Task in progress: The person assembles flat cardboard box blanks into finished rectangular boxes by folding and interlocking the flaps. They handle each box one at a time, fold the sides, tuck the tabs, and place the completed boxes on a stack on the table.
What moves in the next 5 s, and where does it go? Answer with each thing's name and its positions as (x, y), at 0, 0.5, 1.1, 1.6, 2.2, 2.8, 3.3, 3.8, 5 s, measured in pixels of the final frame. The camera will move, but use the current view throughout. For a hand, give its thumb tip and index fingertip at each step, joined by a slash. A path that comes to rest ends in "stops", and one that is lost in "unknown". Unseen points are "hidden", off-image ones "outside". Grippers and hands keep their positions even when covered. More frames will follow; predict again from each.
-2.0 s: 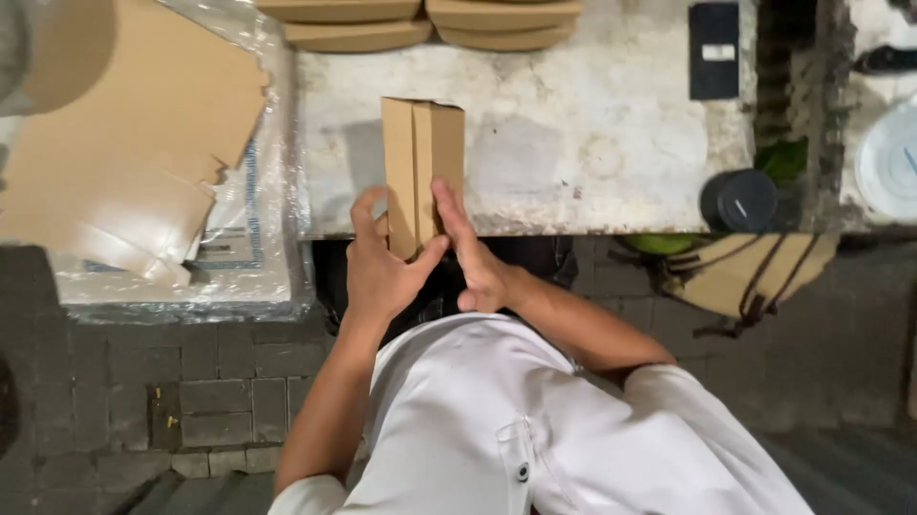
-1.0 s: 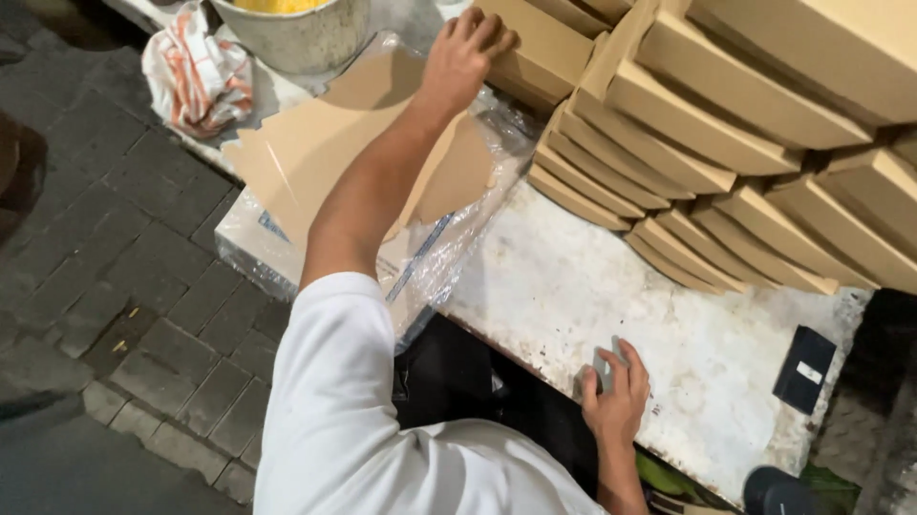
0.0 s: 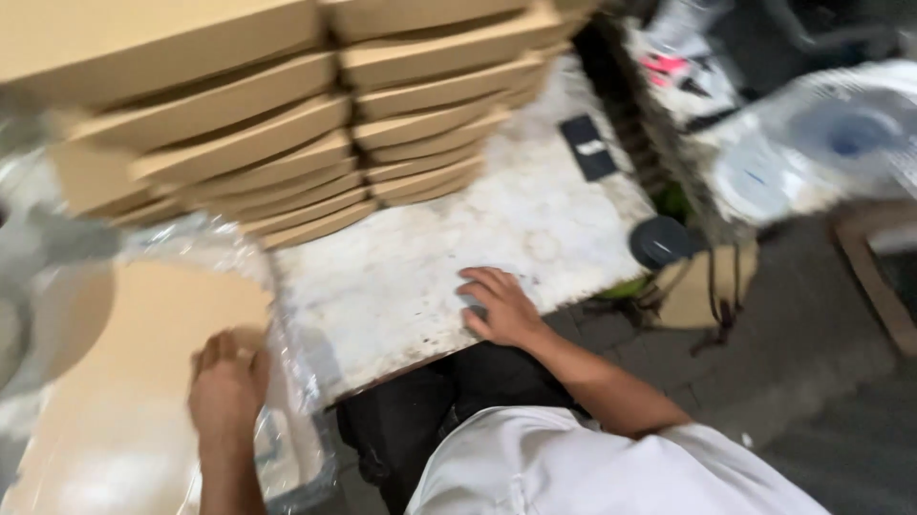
brown die-cut cardboard box blank: (140, 393) (158, 320) (385, 351) (448, 302) (453, 294) (490, 313) (470, 327) (458, 334) (450, 336)
left hand: (260, 356)/(244, 354) (291, 384)/(285, 381) (479, 379)/(480, 359) (386, 391)/(347, 383) (404, 397)/(375, 368) (428, 388)/(417, 380) (416, 400)/(408, 382) (382, 401)/(421, 394) (407, 381)/(391, 389)
right hand: (465, 313)/(458, 294) (471, 310)/(468, 294) (482, 332)/(488, 301) (540, 297)/(540, 285) (566, 296)/(577, 277) (530, 367)/(526, 354) (548, 343)/(518, 346) (525, 360)/(503, 358) (501, 346)/(485, 359)

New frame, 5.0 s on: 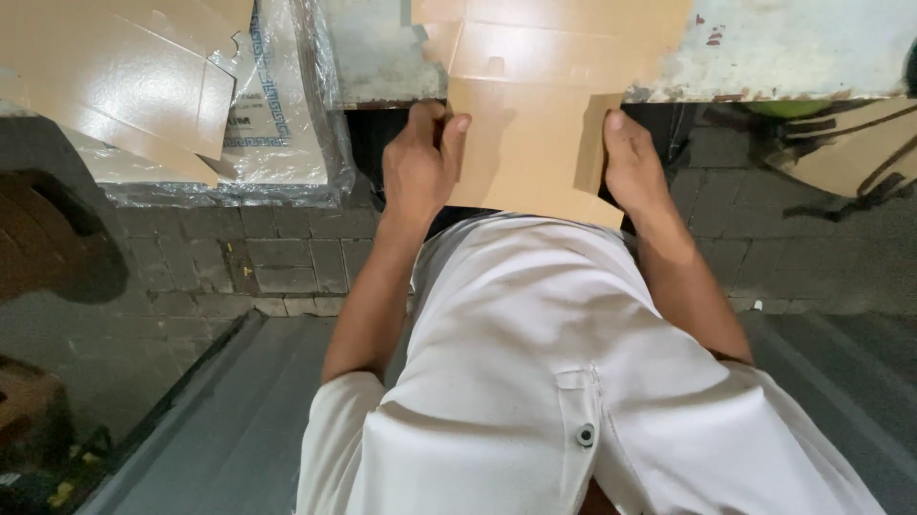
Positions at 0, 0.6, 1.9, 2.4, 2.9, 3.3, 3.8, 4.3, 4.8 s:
brown die-cut cardboard box blank: (545, 69) (526, 47) (522, 62) (524, 62) (514, 66) (514, 67) (514, 56) (514, 50) (508, 39)
left hand: (463, 115)/(441, 120) (390, 159)/(402, 150) (438, 164)/(447, 165) (387, 157)/(421, 154) (399, 156)/(432, 152) (430, 152)/(436, 142) (463, 174)/(390, 119) (446, 149)/(455, 155) (489, 138)/(454, 135)
right hand: (612, 108)/(579, 120) (616, 190)/(599, 167) (564, 175)/(565, 163) (563, 175)/(564, 162) (561, 176)/(562, 162) (558, 173)/(560, 162) (583, 176)/(642, 138) (568, 130)/(579, 137) (566, 109)/(586, 109)

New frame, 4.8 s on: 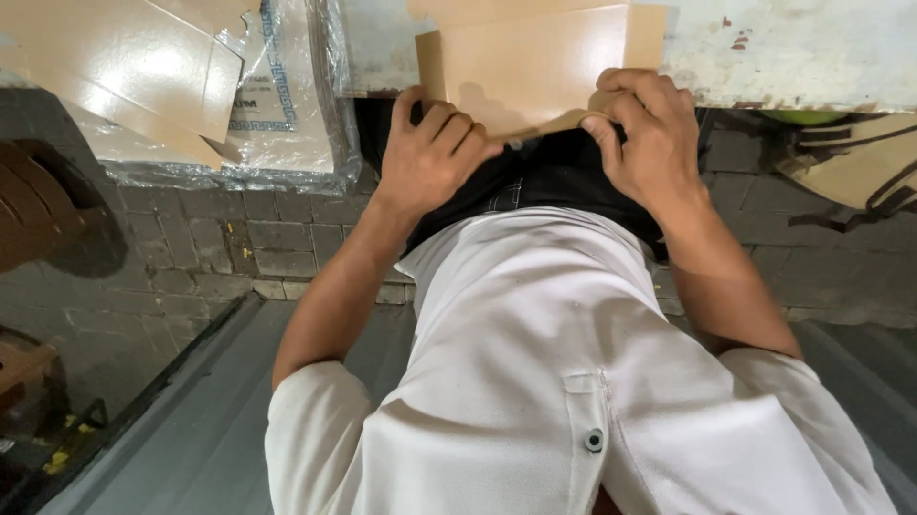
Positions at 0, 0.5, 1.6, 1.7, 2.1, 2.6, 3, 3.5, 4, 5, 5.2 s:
brown die-cut cardboard box blank: (533, 40) (531, 41) (469, 66) (437, 63) (496, 58) (529, 81) (546, 78) (545, 41) (538, 44) (563, 80) (495, 58)
left hand: (507, 139)/(473, 135) (499, 107)/(445, 104) (464, 186)/(456, 184) (449, 182)/(443, 183) (490, 190)/(485, 189) (467, 211)/(469, 199) (443, 228)/(393, 126) (466, 106)/(434, 139) (487, 118)/(441, 122) (518, 205)/(504, 213) (441, 178)/(427, 202)
right hand: (587, 115)/(607, 115) (583, 95)/(631, 87) (758, 99)/(715, 123) (787, 91)/(744, 137) (652, 113)/(629, 145) (618, 172)/(669, 99) (650, 135)/(618, 112) (615, 84)/(688, 34) (536, 107)/(549, 96) (636, 135)/(619, 161) outside/(880, 125)

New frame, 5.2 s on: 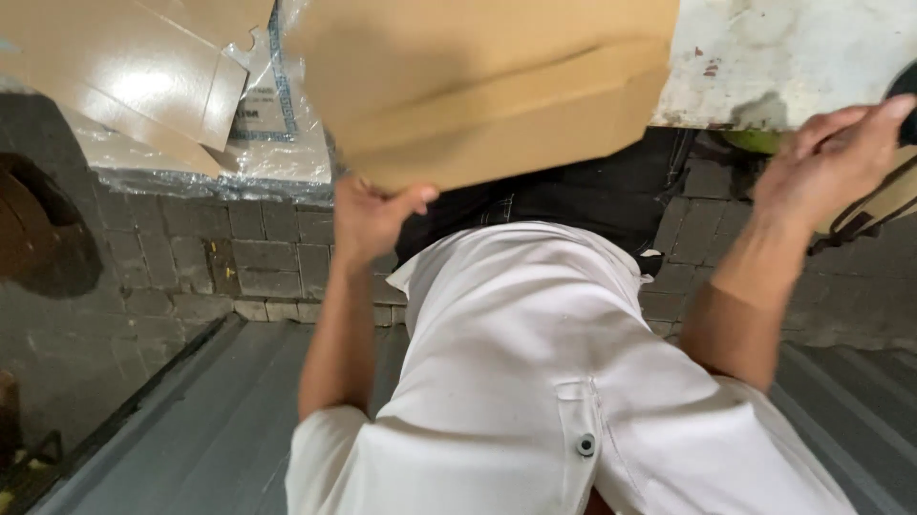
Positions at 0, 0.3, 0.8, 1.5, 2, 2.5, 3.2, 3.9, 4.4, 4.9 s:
brown die-cut cardboard box blank: (487, 74) (545, 35) (526, 71) (562, 45) (556, 2) (559, 8) (543, 10) outside outside outside
left hand: (434, 186)/(420, 209) (453, 125)/(359, 66) (446, 118)/(439, 71) (485, 101)/(459, 99) (522, 69)/(439, 23) (512, 68)/(448, 21) (453, 85)/(452, 62) (491, 75)/(457, 46) (491, 71)/(483, 91) (450, 66)/(420, 37)
right hand: (906, 111)/(834, 142) (634, 127)/(697, 53) (627, 127)/(609, 123) (610, 111)/(639, 75) (608, 44)/(642, 12) (661, 71)/outside (614, 73)/(652, 37) (634, 71)/(675, 75) (636, 67)/(674, 71) (665, 79)/(702, 65)

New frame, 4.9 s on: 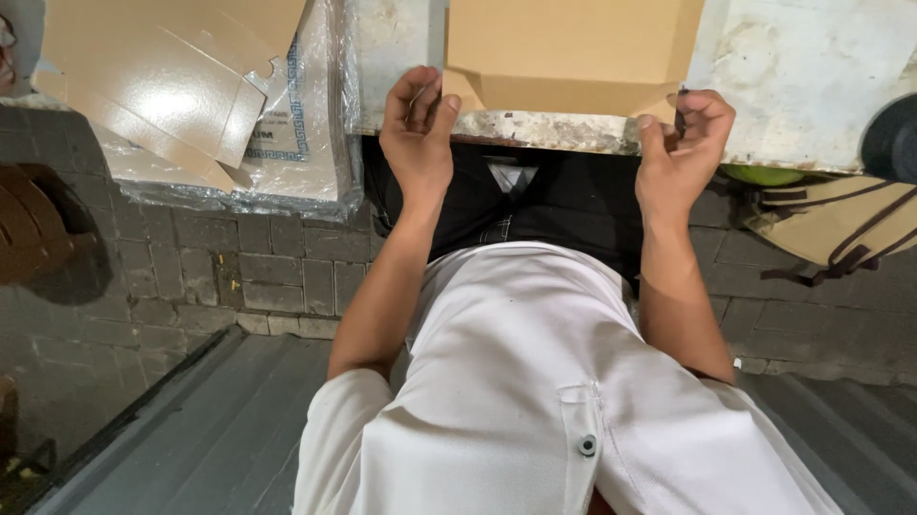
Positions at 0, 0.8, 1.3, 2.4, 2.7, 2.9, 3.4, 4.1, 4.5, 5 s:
brown die-cut cardboard box blank: (570, 43) (594, 147) (559, 142) (567, 128) (564, 108) (551, 83) (535, 97) (529, 112) (546, 120) (560, 132)
left hand: (453, 100)/(426, 74) (476, 149)/(478, 118) (511, 154)/(514, 81) (509, 72)/(470, 119) (511, 53)/(461, 86) (498, 45)/outside (422, 28)/(463, 0) (463, 8)/(419, 78) (468, 46)/(435, 108) (490, 82)/(449, 133)
right hand: (652, 117)/(686, 106) (691, 144)/(688, 116) (624, 153)/(622, 113) (664, 80)/(665, 122) (675, 70)/(697, 46) (662, 67)/(703, 45) (642, 68)/(690, 17) (638, 78)/(678, 18) (660, 60)/(732, 3) (682, 48)/outside

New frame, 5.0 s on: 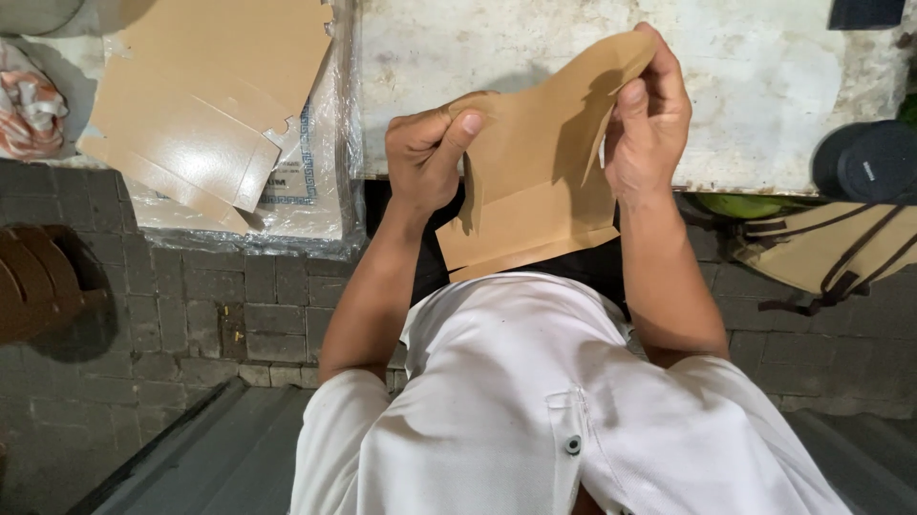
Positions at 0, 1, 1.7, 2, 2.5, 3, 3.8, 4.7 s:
brown die-cut cardboard box blank: (537, 160) (543, 109) (449, 119) (433, 135) (448, 132) (459, 131) (461, 120) (461, 122)
left hand: (474, 119)/(442, 163) (438, 35)/outside (485, 203)/(485, 204) (445, 228)/(449, 232) (479, 243)/(445, 209) (434, 213)/(442, 206) (443, 162)/(402, 153) (480, 174)/(473, 147)
right hand: (633, 89)/(646, 36) (681, 49)/(667, 41) (578, 199)/(570, 167) (546, 189)/(517, 165) (530, 206)/(524, 159) (530, 180)/(526, 164) (500, 157)/(468, 156) (628, 136)/(628, 130)

